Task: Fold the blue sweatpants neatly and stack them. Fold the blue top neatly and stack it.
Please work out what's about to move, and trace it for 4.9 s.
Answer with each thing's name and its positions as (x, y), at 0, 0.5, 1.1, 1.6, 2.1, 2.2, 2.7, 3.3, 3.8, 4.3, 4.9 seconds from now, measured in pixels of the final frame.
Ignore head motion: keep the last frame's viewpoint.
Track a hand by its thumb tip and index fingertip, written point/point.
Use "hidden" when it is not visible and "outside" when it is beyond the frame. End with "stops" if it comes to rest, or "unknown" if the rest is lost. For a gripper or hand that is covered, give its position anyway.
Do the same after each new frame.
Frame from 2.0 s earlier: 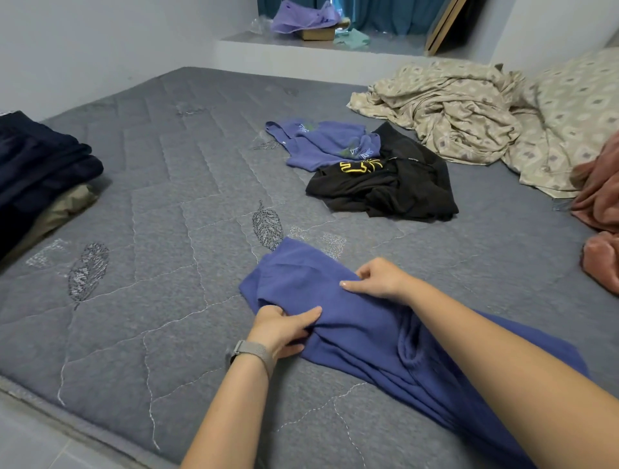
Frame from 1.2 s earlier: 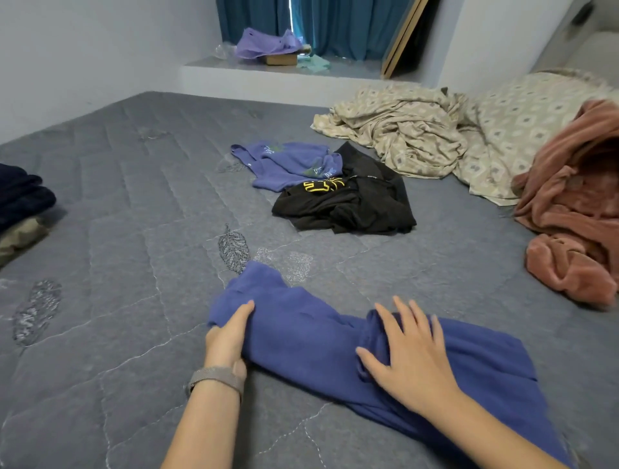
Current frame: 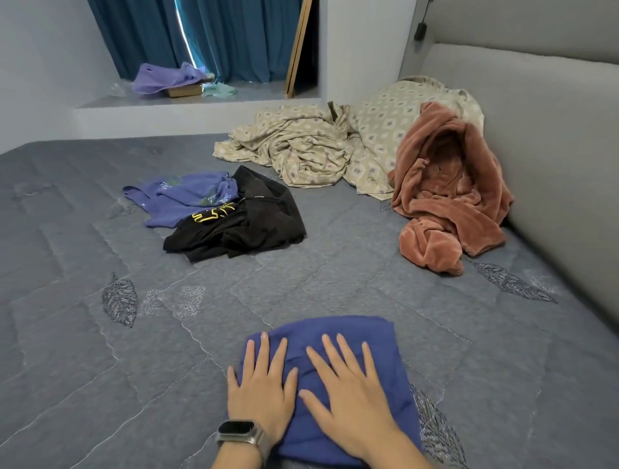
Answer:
blue sweatpants: (324, 385) (325, 379) (175, 343) outside outside outside outside outside stops
blue top with embroidered flowers: (182, 197) (182, 197) (182, 197) (182, 197) (182, 197) (182, 197) (182, 197) (182, 197) (182, 197) (217, 206) (42, 216)
left hand: (295, 361)/(286, 349) (279, 359)/(264, 378) (89, 341)/(95, 339) outside outside outside outside outside outside (10, 268)/(27, 263) outside
right hand: (303, 388)/(312, 355) (367, 357)/(402, 357) (222, 293)/(217, 289) outside outside outside outside outside (94, 228)/(107, 227) (169, 225)/(175, 223) outside

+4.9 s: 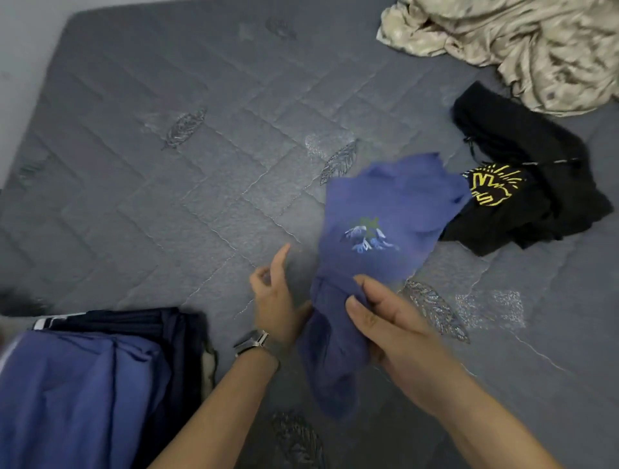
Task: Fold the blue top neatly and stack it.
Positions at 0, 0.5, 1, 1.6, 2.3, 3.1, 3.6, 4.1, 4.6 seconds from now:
blue top with embroidered flowers: (377, 247) outside hidden hidden hidden hidden outside outside outside
left hand: (314, 281)/(289, 251) outside unknown

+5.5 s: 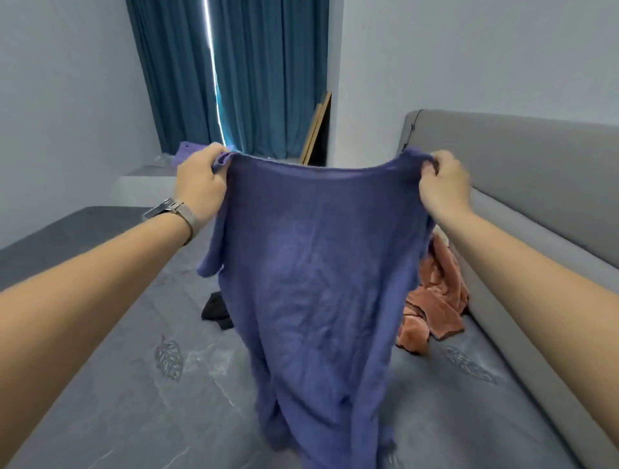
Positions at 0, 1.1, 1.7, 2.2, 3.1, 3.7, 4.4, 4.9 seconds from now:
blue top with embroidered flowers: (319, 295) (313, 424) (309, 423) (278, 410) (260, 408) (264, 405) (309, 348) (343, 309)
left hand: (222, 159)/(229, 164) outside (226, 429)/(226, 442) (190, 454)/(191, 461) outside/(214, 444) (231, 464)/(236, 446) (260, 211)/(271, 227) (292, 142)/(300, 154)
right hand: (431, 160)/(422, 165) outside (375, 462)/outside (335, 400)/(333, 389) outside (294, 433)/(295, 423) (363, 216)/(358, 218) (391, 128)/(385, 133)

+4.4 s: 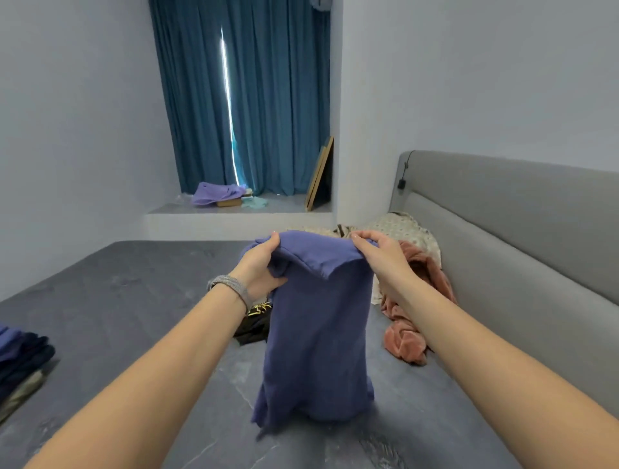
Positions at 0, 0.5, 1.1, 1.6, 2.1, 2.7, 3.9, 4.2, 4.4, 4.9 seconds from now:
blue top with embroidered flowers: (317, 329) (342, 305) (350, 245) (306, 387) (301, 402) (310, 402) (316, 407) (318, 405) (320, 408) (308, 406)
left hand: (282, 233)/(289, 243) (303, 186)/(308, 194) (307, 187)/(323, 188) (237, 431)/(245, 439) (249, 430)/(236, 444) (259, 387)/(253, 397) (291, 397)/(288, 377) (307, 421)/(300, 408) (308, 420)/(304, 405) (303, 412)/(308, 406)
right hand: (352, 235)/(349, 237) (369, 176)/(366, 179) (372, 179)/(367, 174) outside/(278, 462) (343, 446)/(344, 443) (338, 442)/(356, 421) (337, 442)/(355, 420) (360, 368)/(369, 388) (375, 344)/(393, 353) (338, 344)/(339, 337)

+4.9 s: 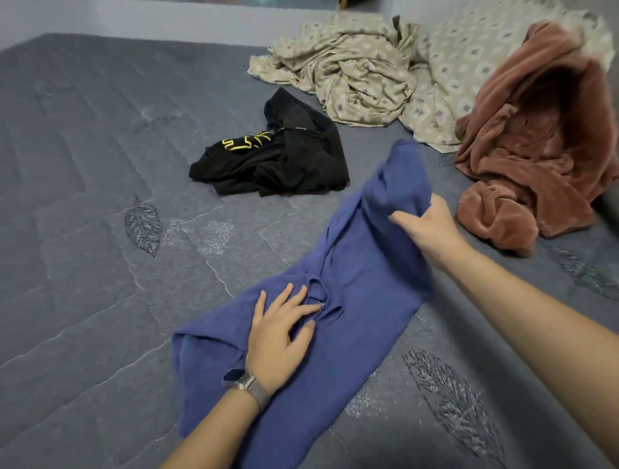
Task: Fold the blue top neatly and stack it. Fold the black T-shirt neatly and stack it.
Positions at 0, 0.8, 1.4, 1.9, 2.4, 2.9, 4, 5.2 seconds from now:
blue top with embroidered flowers: (324, 309) (261, 381) (294, 346) (304, 374) outside hidden outside outside
left hand: (314, 319)/(323, 307) (215, 343)/(182, 374) (228, 306)/(218, 295) (240, 351)/(229, 359) outside unknown
right hand: (392, 212)/(394, 200) (299, 285)/(317, 256) (371, 301)/(368, 298) (353, 321)/(354, 332) (130, 267)/(149, 258) unknown

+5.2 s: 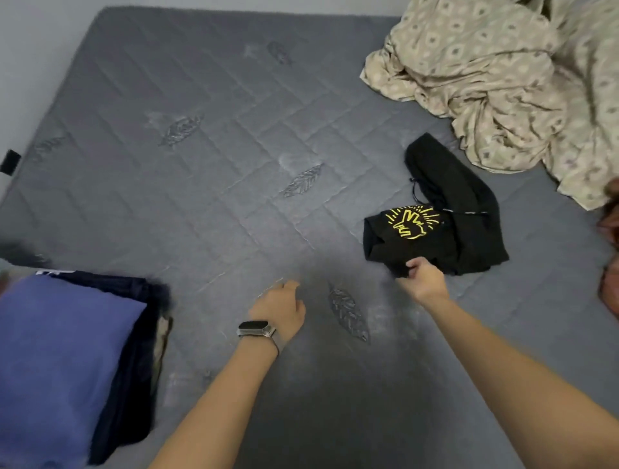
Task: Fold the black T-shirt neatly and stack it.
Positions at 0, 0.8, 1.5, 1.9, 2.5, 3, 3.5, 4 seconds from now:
black T-shirt with yellow print: (440, 220) (445, 234) (498, 437) outside outside outside outside outside
left hand: (301, 295)/(298, 275) (365, 329)/(365, 311) (513, 455)/(496, 422) outside unknown
right hand: (397, 281)/(405, 270) (443, 236)/(441, 246) outside outside outside unknown

